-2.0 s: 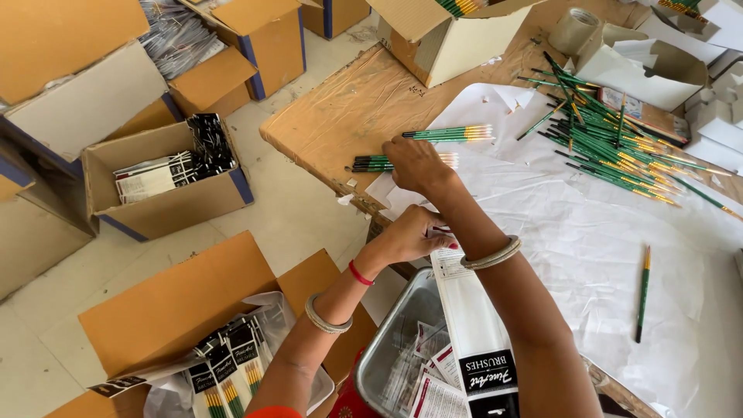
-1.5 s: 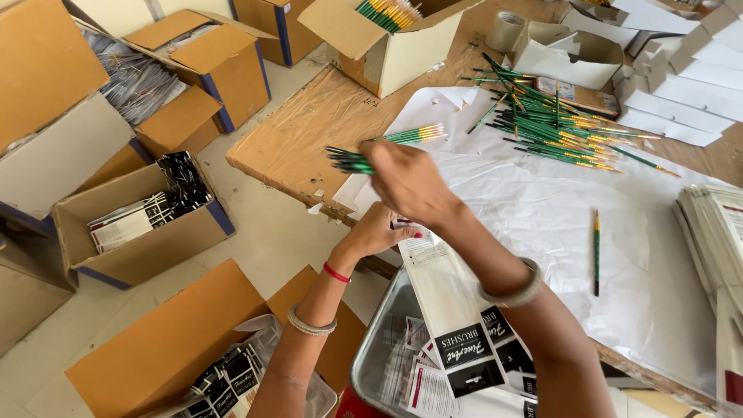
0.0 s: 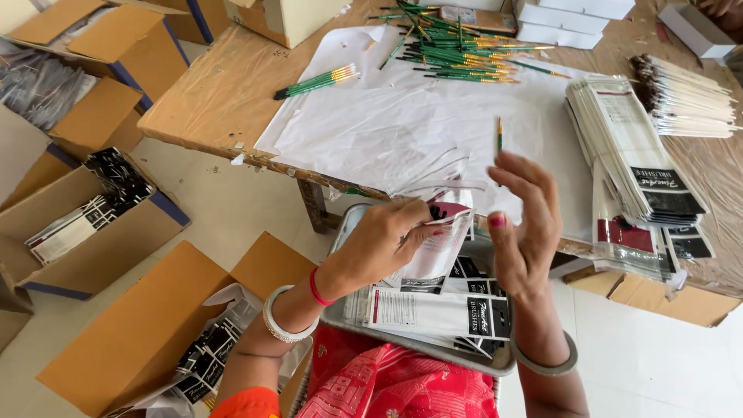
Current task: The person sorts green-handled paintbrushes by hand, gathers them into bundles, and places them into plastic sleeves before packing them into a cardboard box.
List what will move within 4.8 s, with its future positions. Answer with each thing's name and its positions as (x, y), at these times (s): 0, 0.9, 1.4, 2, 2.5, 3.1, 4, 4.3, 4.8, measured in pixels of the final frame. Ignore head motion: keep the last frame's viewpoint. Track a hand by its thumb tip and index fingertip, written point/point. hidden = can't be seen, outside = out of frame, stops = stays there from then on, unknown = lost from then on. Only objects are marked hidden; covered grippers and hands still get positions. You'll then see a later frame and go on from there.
small set of green paintbrushes: (316, 82) (316, 82) (316, 82) (316, 82) (303, 79) (326, 29) (477, 157) (449, 205) hidden
printed plastic brush sleeve: (432, 246) (411, 243) (420, 279) hidden hidden hidden hidden hidden hidden
printed plastic brush sleeve: hidden hidden hidden (404, 207) (398, 217) (396, 223) (412, 250) (420, 242) (427, 237)
left hand: (436, 231)/(422, 224) (410, 227)/(417, 199) (426, 258)/(433, 226) (363, 145)/(364, 141) (361, 156)/(361, 148) (360, 161)/(361, 152) (429, 226)/(427, 210) (444, 221)/(433, 208) (438, 218)/(417, 212)
right hand: (501, 205)/(494, 183) (454, 240)/(449, 213) (453, 211)/(452, 239) (399, 60)/(401, 56) (316, 82)/(306, 75) (329, 47)/(335, 45) (443, 152)/(447, 165) (523, 201)/(504, 173) (430, 261)/(434, 246)

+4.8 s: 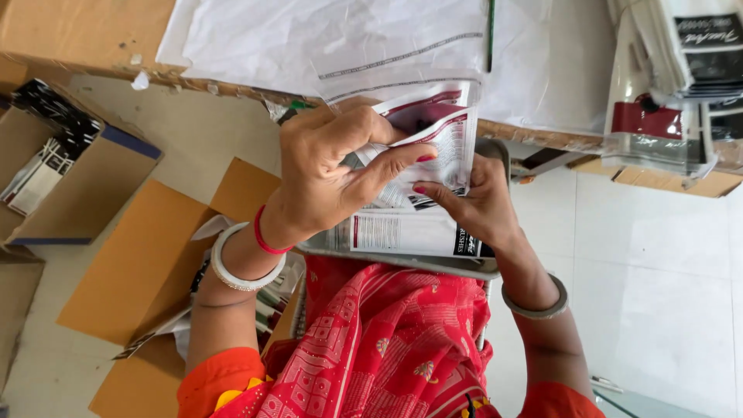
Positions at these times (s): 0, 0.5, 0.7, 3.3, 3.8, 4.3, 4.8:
printed plastic brush sleeve: (420, 157) (405, 207) hidden (401, 215) stops
printed plastic brush sleeve: hidden (301, 124) (410, 197) hidden (490, 182) (527, 153) (525, 156)
thick bundle of green paintbrushes: hidden hidden hidden outside outside outside (459, 35)
left hand: (421, 156)/(389, 152) (321, 172)/(327, 132) (390, 217)/(410, 178) (143, 4)/outside outside outside (475, 42)/outside
right hand: (422, 194)/(426, 174) (416, 231)/(420, 195) (402, 230)/(411, 181) unknown

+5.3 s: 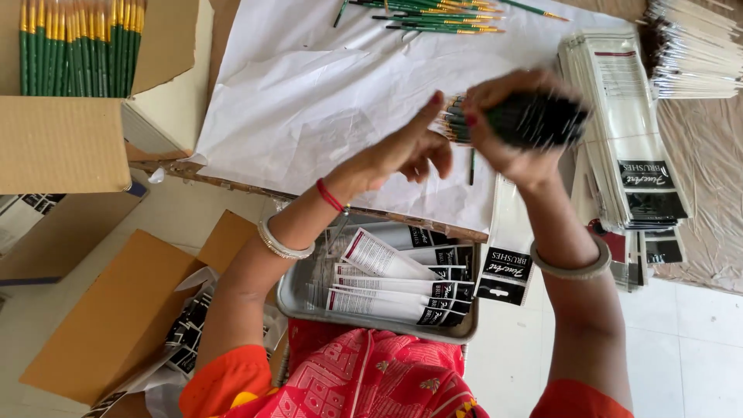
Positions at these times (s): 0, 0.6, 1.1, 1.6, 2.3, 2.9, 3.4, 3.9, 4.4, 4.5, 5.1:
thick bundle of green paintbrushes: (511, 120) (452, 107) (449, 71) (380, 85) (372, 62) stops
thick bundle of green paintbrushes: hidden hidden hidden hidden hidden hidden (175, 47) outside (476, 48) (470, 84) (514, 95)
left hand: (431, 102)/(440, 170) (362, 135)/(360, 156) (358, 134)/(357, 153) (332, 17)/(357, 38) (321, 20)/(349, 34) (353, 42)/(344, 14) (369, 32)/(383, 37) (394, 71)/(381, 67) (330, 11)/(360, 37) stops
right hand: (474, 116)/(498, 94) (449, 64)/(457, 59) (432, 41)/(442, 36) (366, 125)/(352, 120) (372, 37)/(367, 17) (140, 48)/(114, 48) (169, 82)/(144, 80) (80, 2)/outside (435, 73)/(444, 51) (439, 100)/(450, 76) (502, 73)/(512, 68)

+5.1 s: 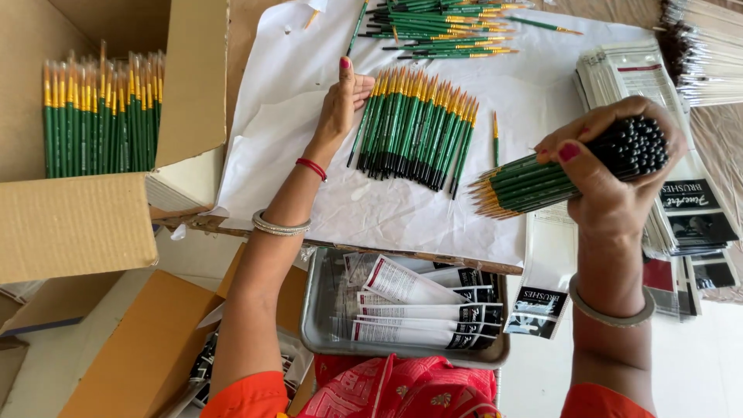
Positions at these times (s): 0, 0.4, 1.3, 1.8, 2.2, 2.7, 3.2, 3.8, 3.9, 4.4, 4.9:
thick bundle of green paintbrushes: (569, 172) (512, 182) (402, 129) (403, 121) (386, 128) (379, 131) stops
thick bundle of green paintbrushes: hidden hidden hidden hidden hidden hidden hidden (111, 95) (64, 61) (600, 166) (508, 209)
left hand: (340, 62)/(370, 81) (340, 62)/(369, 80) (338, 65)/(366, 82) (376, 79)/(375, 65) (392, 84)/(380, 65) (389, 91)/(395, 87) (397, 127)/(386, 87) (389, 120)/(378, 84) (385, 116)/(384, 85) (347, 87)/(353, 88) (337, 83)/(340, 111)
right hand: (551, 144)/(562, 138) (497, 166)/(499, 162) (434, 177)/(427, 110) (423, 116)/(463, 87) (392, 77)/(417, 20) (88, 96)/(57, 115) (161, 164)/(106, 165) (94, 134)/(118, 134) (36, 109)/(46, 94) (502, 180)/(538, 145) (496, 175)/(505, 175)

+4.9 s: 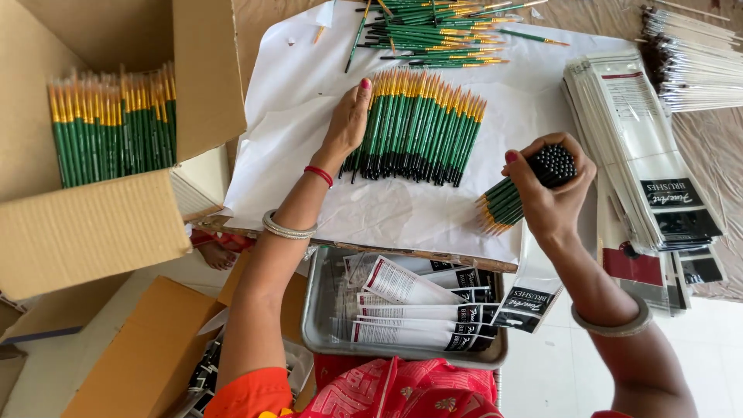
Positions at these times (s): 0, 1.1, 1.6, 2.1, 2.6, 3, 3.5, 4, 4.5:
thick bundle of green paintbrushes: (525, 188) (408, 121) (418, 129) (418, 129) (418, 129) (418, 129) (418, 129) hidden hidden
grey metal tray: (404, 305) (404, 305) (404, 305) (404, 305) (400, 304) (410, 322) stops
left hand: (365, 81)/(364, 108) (349, 73)/(352, 77) (357, 80)/(358, 80) (418, 160)/(424, 146) (383, 373)/(381, 362) (423, 404)/(423, 388) (468, 210)/(462, 199) (304, 160)/(278, 132) (233, 228)/(184, 239)
right hand: (515, 155)/(523, 155) (416, 167)/(385, 146) (475, 197)/(488, 143) (458, 329)/(458, 308) (417, 379)/(415, 362) (461, 416)/(450, 391) (489, 155)/(503, 164) (468, 133)/(494, 139) (476, 132)/(507, 125)

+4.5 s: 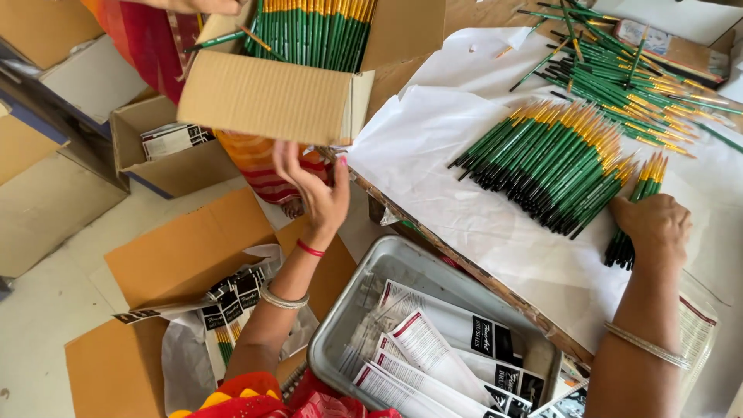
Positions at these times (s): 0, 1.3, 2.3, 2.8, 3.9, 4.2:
printed plastic brush sleeve: (687, 337) (687, 337) (642, 414) (714, 412) (490, 298) (490, 298)
thick bundle of green paintbrushes: (635, 211) (700, 221) (583, 196) (607, 198) (596, 227) (590, 228)
left hand: (345, 164)/(307, 148) (448, 132)/(431, 98) (639, 363)/(642, 357) (697, 245)/(685, 233) (591, 229)/(594, 219) (591, 220)/(593, 212)
right hand: (614, 200)/(654, 211) (635, 210)/(640, 209) (535, 222)/(538, 226) (557, 223)/(558, 226) (523, 252)/(520, 238) (520, 253)/(522, 236)

